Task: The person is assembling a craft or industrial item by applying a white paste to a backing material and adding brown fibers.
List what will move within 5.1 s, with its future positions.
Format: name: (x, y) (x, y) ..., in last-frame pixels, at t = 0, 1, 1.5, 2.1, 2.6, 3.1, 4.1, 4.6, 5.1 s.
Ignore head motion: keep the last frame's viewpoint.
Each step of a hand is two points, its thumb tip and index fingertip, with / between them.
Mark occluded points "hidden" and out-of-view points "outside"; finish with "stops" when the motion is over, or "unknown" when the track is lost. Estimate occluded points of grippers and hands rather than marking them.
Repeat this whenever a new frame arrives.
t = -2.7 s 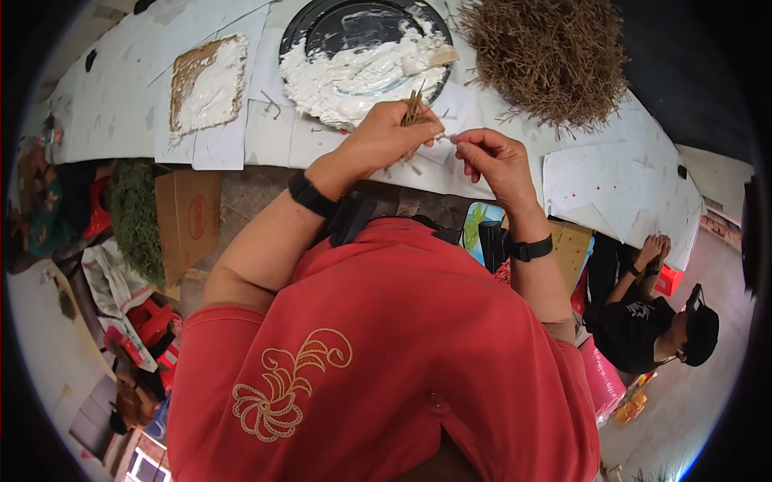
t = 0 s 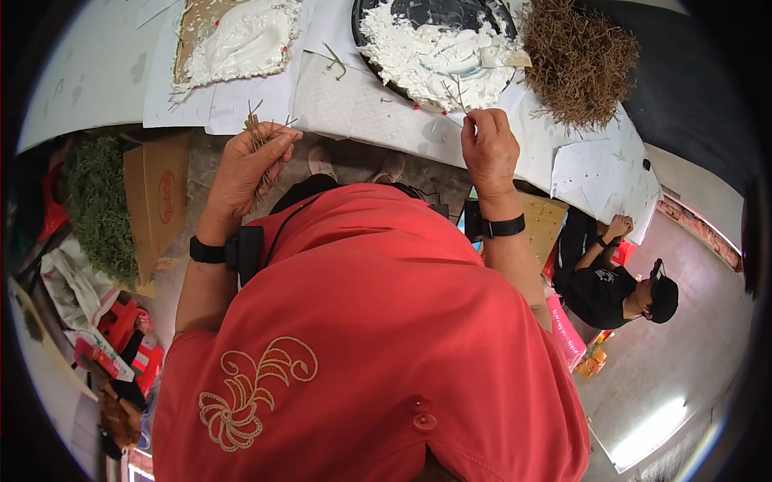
bundle of brown twigs: (259, 151) (263, 149) (265, 148) (269, 143) (280, 155) (307, 176) stops
thin forked twig: (458, 98) (473, 94) (457, 97) (488, 85) (466, 93) (474, 92) (498, 87) (513, 96) (504, 101)
right hand: (474, 120)/(476, 115) (479, 111)/(485, 110) (462, 113)/(463, 117) (493, 111)/(499, 107) (476, 117)/(479, 109) (486, 112)/(488, 104) (505, 107)/(504, 107) (526, 110)/(529, 106) (519, 119)/(518, 113)

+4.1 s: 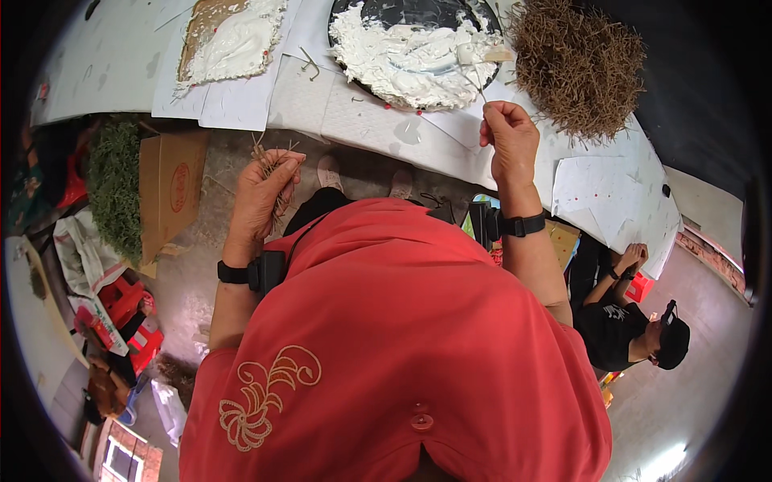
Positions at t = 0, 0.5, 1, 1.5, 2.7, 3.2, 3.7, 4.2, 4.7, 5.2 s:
thin forked twig: (478, 84) (487, 89) (476, 94) (482, 90) (461, 98) (466, 107) (471, 104) (477, 100) (459, 96) (465, 96)
right hand: (486, 105)/(486, 106) (503, 103)/(505, 98) (495, 114)/(492, 105) (497, 103)/(497, 100) (469, 111)/(463, 115) (480, 117)/(478, 123) (491, 118)/(494, 118) (493, 113)/(497, 112) (470, 107)/(466, 111) (478, 102)/(475, 110)

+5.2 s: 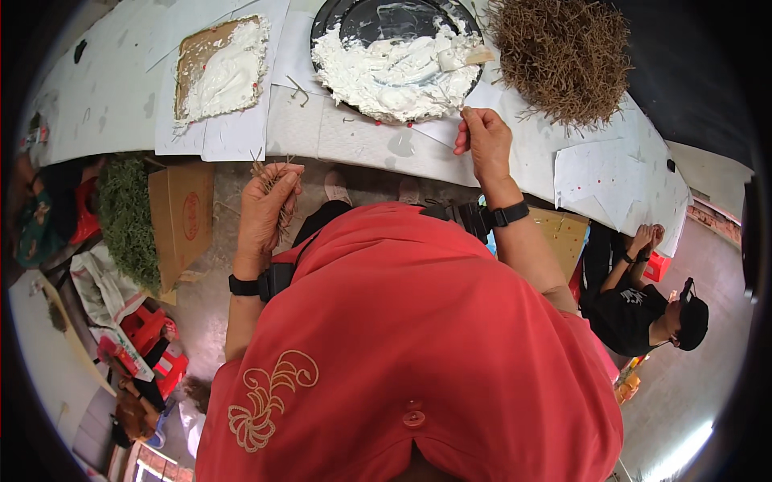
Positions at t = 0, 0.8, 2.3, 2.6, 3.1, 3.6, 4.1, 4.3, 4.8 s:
bundle of brown twigs: (273, 190) hidden (252, 207) (256, 201) (258, 198) (251, 194) (248, 194) stops
thin forked twig: (452, 102) (483, 92) (447, 86) (465, 78) (467, 94) (469, 105) (464, 106) (452, 89) (400, 77)
right hand: (466, 107)/(464, 114) (495, 107)/(500, 108) (472, 84)/(468, 79) (486, 83)/(481, 78) (478, 105)/(470, 103) (479, 117)/(473, 119) (488, 101)/(486, 108) (463, 76)/(471, 85) (419, 65)/(433, 78)

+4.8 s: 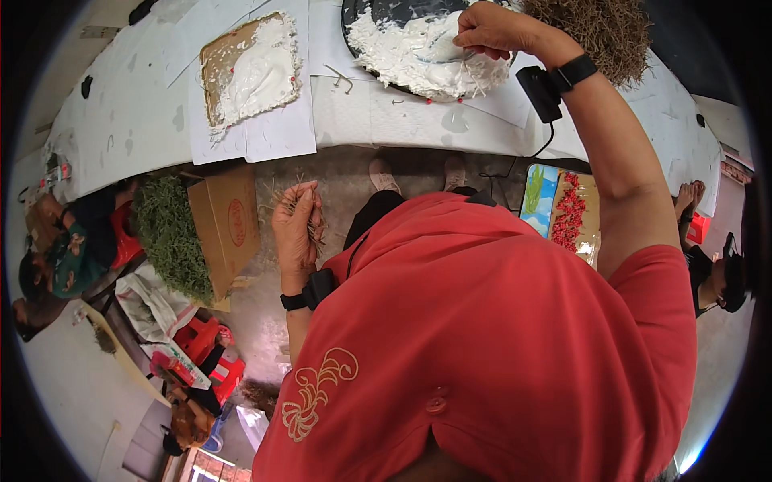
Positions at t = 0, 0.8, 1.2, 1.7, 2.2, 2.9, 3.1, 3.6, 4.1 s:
bundle of brown twigs: (301, 193) (299, 191) (318, 174) (347, 152) (404, 126) (468, 87) (429, 102) (360, 133) (272, 177)
thin forked twig: (446, 53) (484, 50) (537, 56) (658, 136) (643, 141) (657, 144) (657, 144) hidden hidden
thin forked twig: hidden hidden hidden hidden hidden hidden (481, 84) (417, 129) (489, 89)
right hand: (458, 40)/(473, 52) (491, 32)/(500, 45) (534, 49)/(530, 53) (653, 146)/(652, 142) (642, 151)/(640, 151) (582, 119)/(569, 107) (509, 109)/(495, 94) (438, 145)/(438, 144) (502, 109)/(498, 106)

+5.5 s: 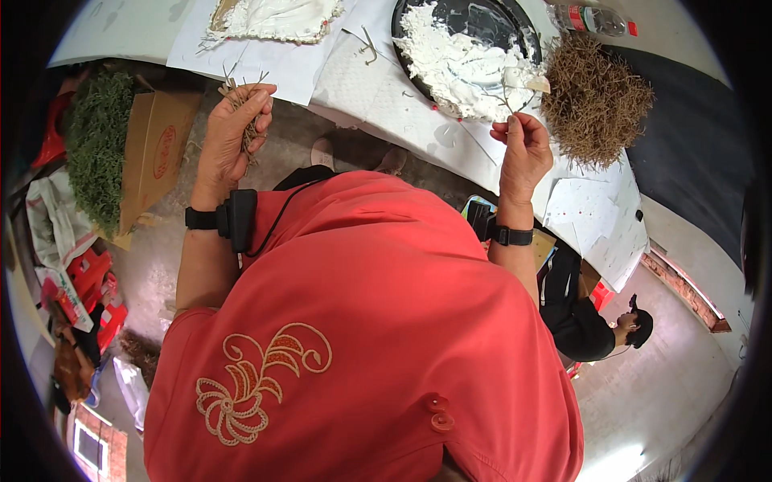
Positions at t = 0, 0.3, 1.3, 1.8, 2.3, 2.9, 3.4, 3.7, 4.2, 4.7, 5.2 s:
thin forked twig: (507, 100) (493, 105) (515, 106) (482, 106) (490, 106) (476, 104) (476, 106) (507, 96) (478, 102) (509, 96) (472, 110)
left hand: (263, 92)/(273, 89) (266, 94)/(275, 90) (271, 96)/(278, 93) (266, 97)/(275, 94) (267, 102)/(276, 98) stops
right hand: (517, 119)/(515, 114) (501, 123)/(500, 119) (510, 115)/(513, 110) (492, 119)/(491, 118) (496, 120)/(495, 121) (487, 117)/(489, 115) (483, 114)/(487, 115) (506, 116)/(511, 111) (483, 115)/(487, 115) (517, 112)/(521, 107) (482, 124)/(485, 120)

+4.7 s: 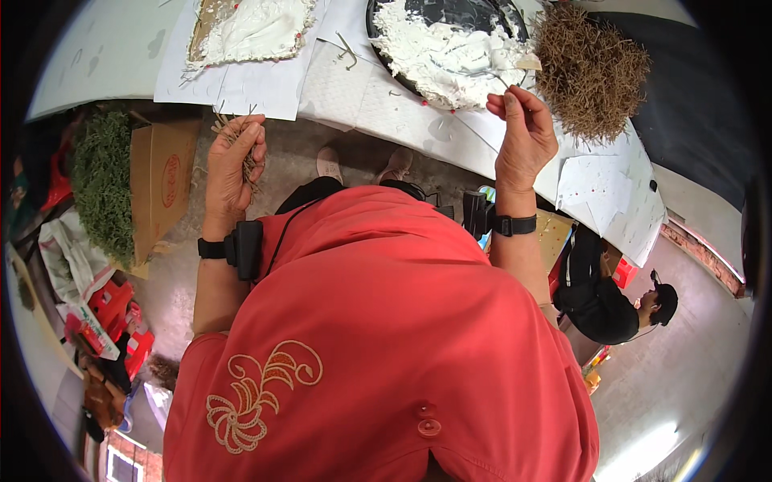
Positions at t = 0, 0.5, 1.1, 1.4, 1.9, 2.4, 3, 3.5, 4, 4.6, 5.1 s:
thin forked twig: (498, 80) (465, 100) (494, 87) (479, 95) (500, 83) (471, 97) (482, 92) (487, 89) (475, 98) (502, 90) (509, 84)
right hand: (509, 95)/(512, 89) (477, 113)/(479, 109) (504, 106)/(507, 101) (495, 114)/(495, 108) (516, 99)/(515, 96) (486, 109)/(485, 111) (498, 101)/(498, 102) (500, 99)/(500, 98) (489, 110)/(490, 106) (509, 110)/(512, 107) (514, 113)/(518, 111)

